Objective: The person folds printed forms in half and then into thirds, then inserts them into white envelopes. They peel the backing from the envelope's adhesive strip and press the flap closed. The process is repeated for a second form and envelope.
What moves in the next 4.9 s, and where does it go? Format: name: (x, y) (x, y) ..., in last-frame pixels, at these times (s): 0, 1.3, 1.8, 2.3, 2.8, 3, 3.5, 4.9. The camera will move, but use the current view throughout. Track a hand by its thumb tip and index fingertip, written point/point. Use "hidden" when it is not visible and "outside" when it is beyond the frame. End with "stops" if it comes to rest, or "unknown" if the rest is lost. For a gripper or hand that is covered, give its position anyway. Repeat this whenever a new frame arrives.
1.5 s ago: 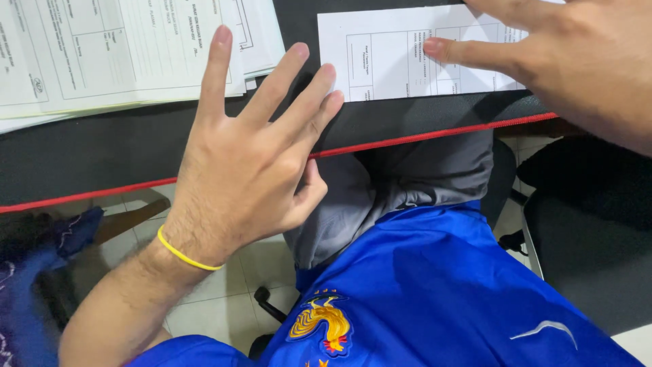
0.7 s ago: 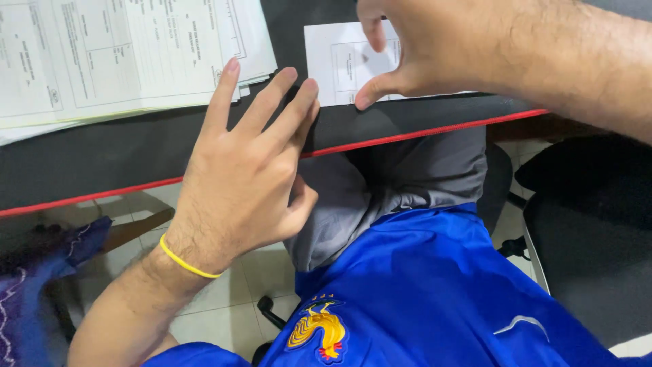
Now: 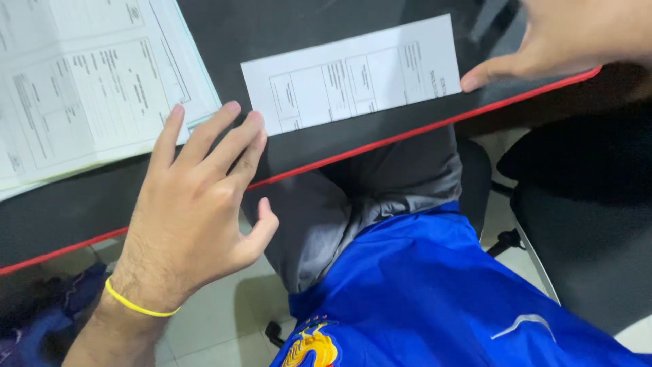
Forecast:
folded printed form: (352, 74) (352, 74) (352, 74) (352, 74) (352, 74) (384, 22) outside outside
white envelope: hidden hidden outside hidden outside (276, 9) (326, 37) (308, 43)
left hand: (264, 201)/(261, 136) outside outside unknown
right hand: (475, 87)/outside (311, 28)/(330, 27) (316, 38)/(331, 24) (343, 103)/(346, 47) (381, 37)/(374, 34) (395, 8)/(356, 19) outside outside/(347, 1)

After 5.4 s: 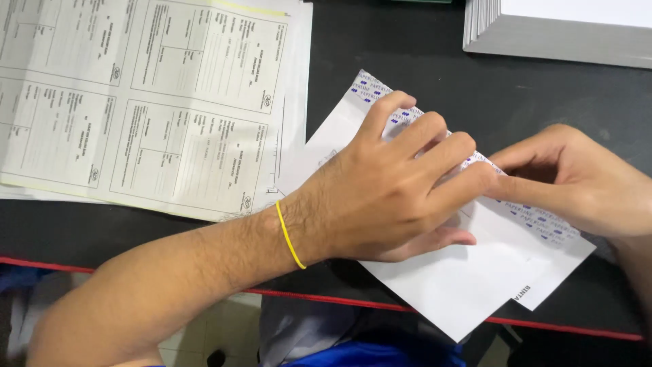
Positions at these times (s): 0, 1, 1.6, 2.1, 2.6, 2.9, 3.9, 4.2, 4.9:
folded printed form: (545, 267) (543, 153) (470, 186) (464, 172) (486, 241) hidden hidden hidden hidden
white envelope: (428, 209) (401, 223) (396, 225) (408, 204) (418, 205) (416, 202) (414, 102) (476, 80) (479, 81)
left hand: (480, 232)/(473, 168) (430, 211)/(441, 228) (426, 204)/(434, 227) (414, 195)/(450, 221) (449, 200)/(461, 229) (451, 199)/(467, 228) (487, 135)/(491, 148) (450, 92)/(463, 78) (399, 67)/(382, 60)
right hand: (480, 182)/(462, 208) (562, 148)/(530, 97) (471, 176)/(445, 142) (456, 185)/(459, 150) (464, 199)/(450, 173) (459, 217)/(455, 191) (608, 110)/(570, 85) outside/(645, 45) (580, 69)/(591, 44)

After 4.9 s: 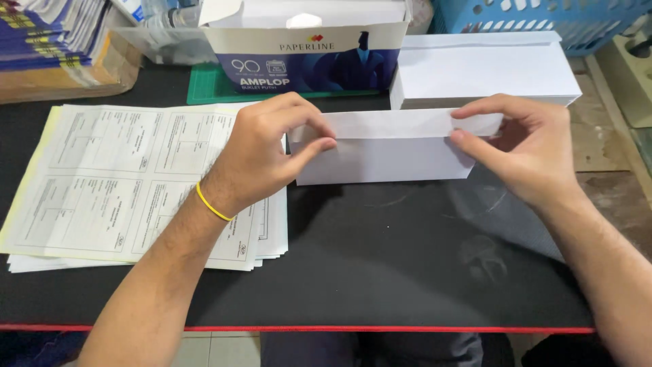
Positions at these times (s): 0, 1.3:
white envelope: (392, 146) (489, 69)
left hand: (338, 144)/(327, 141) (370, 175)/(380, 140)
right hand: (454, 132)/(457, 117) (513, 110)/(545, 42)

